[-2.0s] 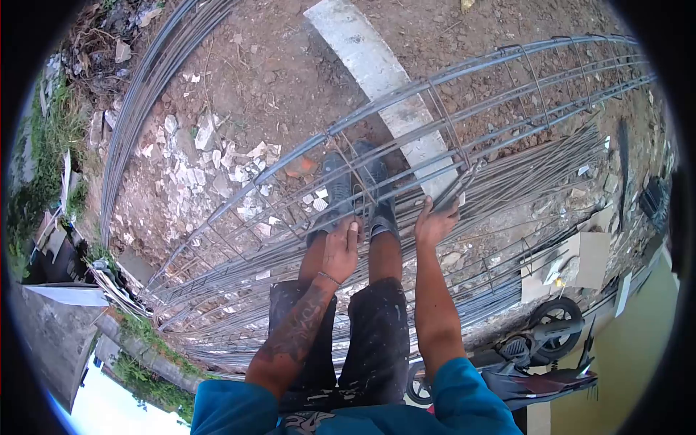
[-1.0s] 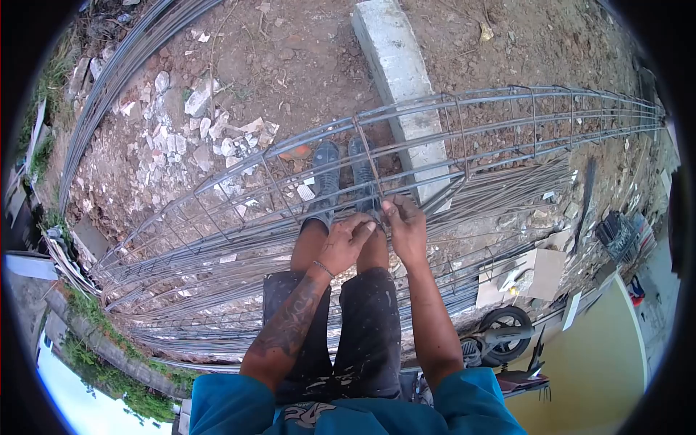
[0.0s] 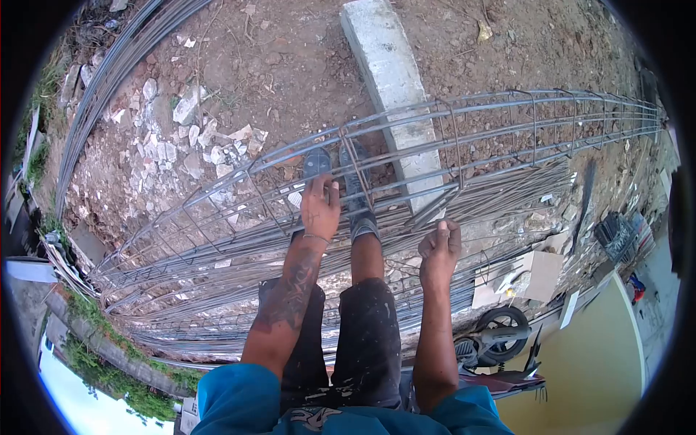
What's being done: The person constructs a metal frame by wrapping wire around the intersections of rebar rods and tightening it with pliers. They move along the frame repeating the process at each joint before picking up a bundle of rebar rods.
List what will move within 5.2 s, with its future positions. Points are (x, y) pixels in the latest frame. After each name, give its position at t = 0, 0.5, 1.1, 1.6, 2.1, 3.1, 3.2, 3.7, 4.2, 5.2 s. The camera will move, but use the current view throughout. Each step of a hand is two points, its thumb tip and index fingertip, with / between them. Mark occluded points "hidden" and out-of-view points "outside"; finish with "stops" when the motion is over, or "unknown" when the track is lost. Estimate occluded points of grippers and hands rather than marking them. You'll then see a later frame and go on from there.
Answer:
left hand: (337, 185)/(332, 181) (351, 184)/(348, 168) (365, 176)/(355, 172) (367, 207)/(359, 190) (355, 182)/(351, 182) (359, 196)/(358, 191) (357, 193)/(357, 187) (359, 196)/(345, 192) (359, 173)/(355, 168) (357, 173)/(354, 164)
right hand: (445, 222)/(439, 226) (420, 241)/(416, 240) (411, 245)/(407, 246) (373, 146)/(368, 154) (404, 124)/(399, 125) (461, 127)/(457, 125) (455, 128)/(453, 124) (443, 141)/(438, 132) (382, 185)/(374, 181) (363, 174)/(358, 171)

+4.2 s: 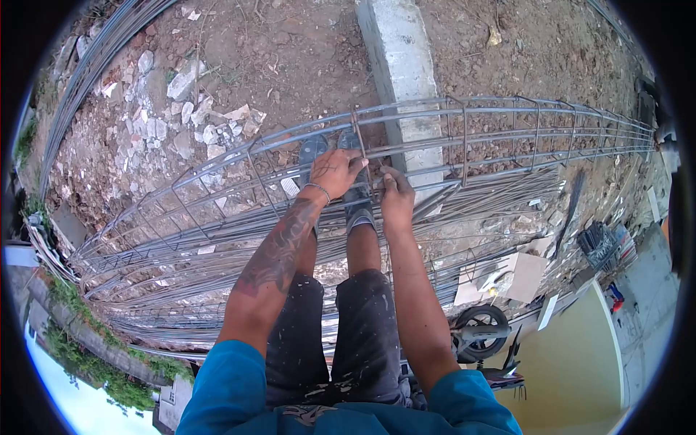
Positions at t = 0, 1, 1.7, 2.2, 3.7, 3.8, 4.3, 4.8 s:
left hand: (367, 161)/(362, 156) (366, 161)/(363, 151) (369, 181)/(366, 172) (352, 174)/(345, 162) (362, 171)/(364, 166) (365, 174)/(365, 167) (357, 161)/(349, 156) (357, 156)/(357, 161)
right hand: (388, 176)/(381, 171) (370, 163)/(364, 159) (371, 161)/(365, 169) (365, 163)/(366, 170) (372, 175)/(375, 172) (376, 174)/(381, 171) (314, 138)/(314, 123) (371, 162)/(360, 166)

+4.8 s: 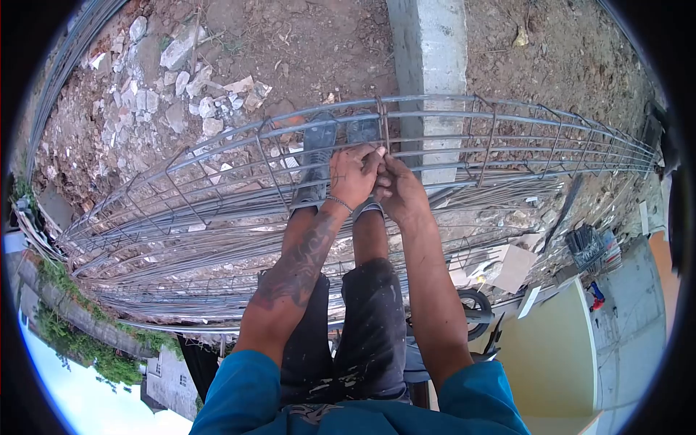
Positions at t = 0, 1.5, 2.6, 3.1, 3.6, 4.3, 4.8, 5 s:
metal pliers: (439, 198) (450, 197) (394, 197) (388, 197) (391, 200) (414, 185) (435, 187) (453, 169)
left hand: (383, 152)/(381, 156) (381, 163)/(382, 158) (376, 173)/(382, 149) (376, 174)/(382, 150) (382, 176)/(383, 152) (416, 158)/(425, 175) (408, 147)/(421, 155) (419, 141)/(431, 148)
right hand: (395, 158)/(382, 161) (443, 198)/(448, 204) (404, 217)/(412, 231) (397, 219)/(404, 231) (401, 224)/(403, 229) (427, 219)/(431, 209) (469, 207)/(475, 199) (488, 170)/(486, 159)

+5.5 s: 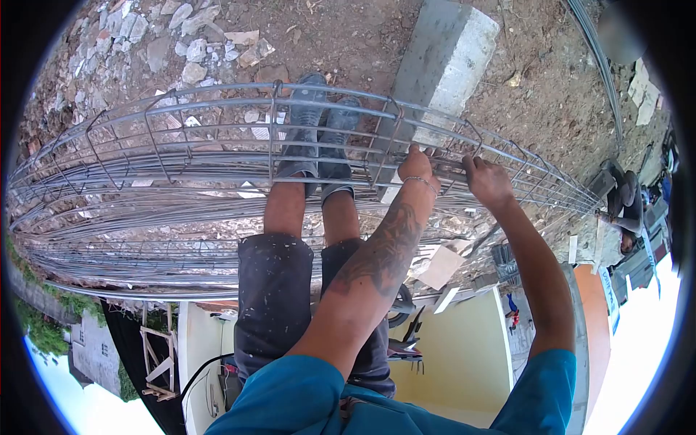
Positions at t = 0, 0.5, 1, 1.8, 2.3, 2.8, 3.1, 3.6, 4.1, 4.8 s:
metal pliers: (449, 167) (429, 192) (446, 197) (410, 206) (416, 280) (404, 321) (405, 331) (379, 321) (440, 287) hidden
thin tie wire: hidden hidden hidden hidden hidden (378, 333) (400, 327) (422, 324) (395, 303) (445, 198)
left hand: (415, 142)/(423, 144) (412, 151)/(417, 161) (414, 156)/(419, 165) (406, 160)/(421, 166) (435, 244)/(417, 243) (413, 302)/(405, 311) (423, 307)/(419, 311) (434, 316)/(430, 318) (407, 287)/(408, 287) (443, 201)/(443, 195)
right hand: (473, 171)/(472, 164) (436, 240)/(451, 229) (456, 210)/(463, 203) (411, 243)/(431, 238) (391, 308)/(412, 296) (401, 341)/(387, 333) (403, 343)/(392, 341) (375, 328)/(367, 330) (436, 297)/(430, 297) (467, 204)/(466, 205)

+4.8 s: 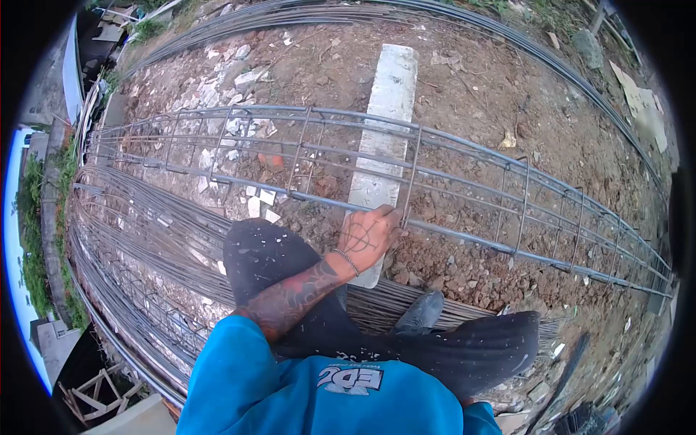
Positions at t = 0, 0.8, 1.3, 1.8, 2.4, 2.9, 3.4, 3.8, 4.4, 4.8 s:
thin tie wire: (400, 225) (400, 226) (427, 246) (439, 237) (426, 274) (415, 301) (418, 197) (419, 207) (410, 214) (409, 222)
left hand: (399, 232)/(396, 221) (399, 233)/(400, 218) (398, 251)/(416, 238) (398, 208)/(415, 215) (441, 311)/(438, 330) (411, 291)/(413, 284) (426, 210)/(422, 194) (424, 203)/(420, 195) (419, 203)/(411, 200) (417, 212)/(412, 208)
right hand: (503, 335)/(503, 341) (427, 244)/(440, 232) (463, 244)/(452, 243) (489, 255)/(484, 245) (573, 245)/(568, 234) (491, 255)/(490, 242) (415, 230)/(414, 224) (416, 232)/(417, 227) (408, 236)/(410, 226) (404, 233)/(404, 229)

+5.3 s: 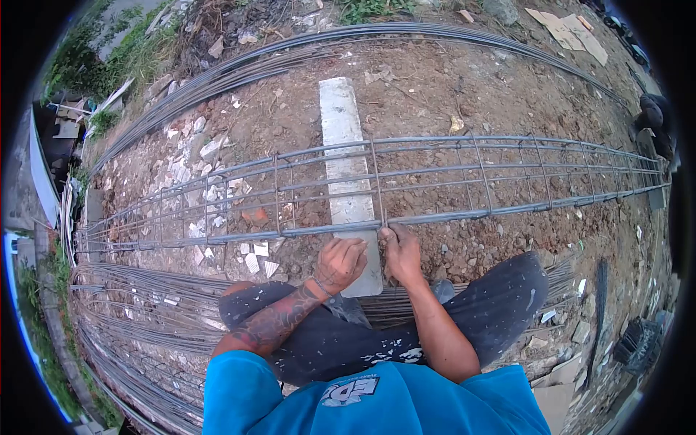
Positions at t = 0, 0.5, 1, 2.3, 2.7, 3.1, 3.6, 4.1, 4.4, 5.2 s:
thin tie wire: (375, 234) (370, 225) (381, 220) (392, 234) (369, 204) (381, 219) (380, 223) (376, 223) (382, 219) (380, 225)
left hand: (362, 253)/(365, 245) (361, 227)/(359, 216) (376, 216)/(376, 218) (379, 230)/(380, 226) (385, 232)/(380, 226) (377, 219)/(378, 218) (372, 225)/(375, 220) (353, 236)/(367, 223) (380, 216)/(377, 217) (367, 242)/(375, 217)
right hand: (388, 231)/(387, 229) (382, 228)/(387, 234) (382, 230)/(386, 232) (406, 250)/(406, 239) (378, 201)/(377, 212) (391, 219)/(400, 228) (388, 222)/(377, 231) (385, 223)/(387, 235) (379, 230)/(387, 231) (490, 309)/(499, 309)

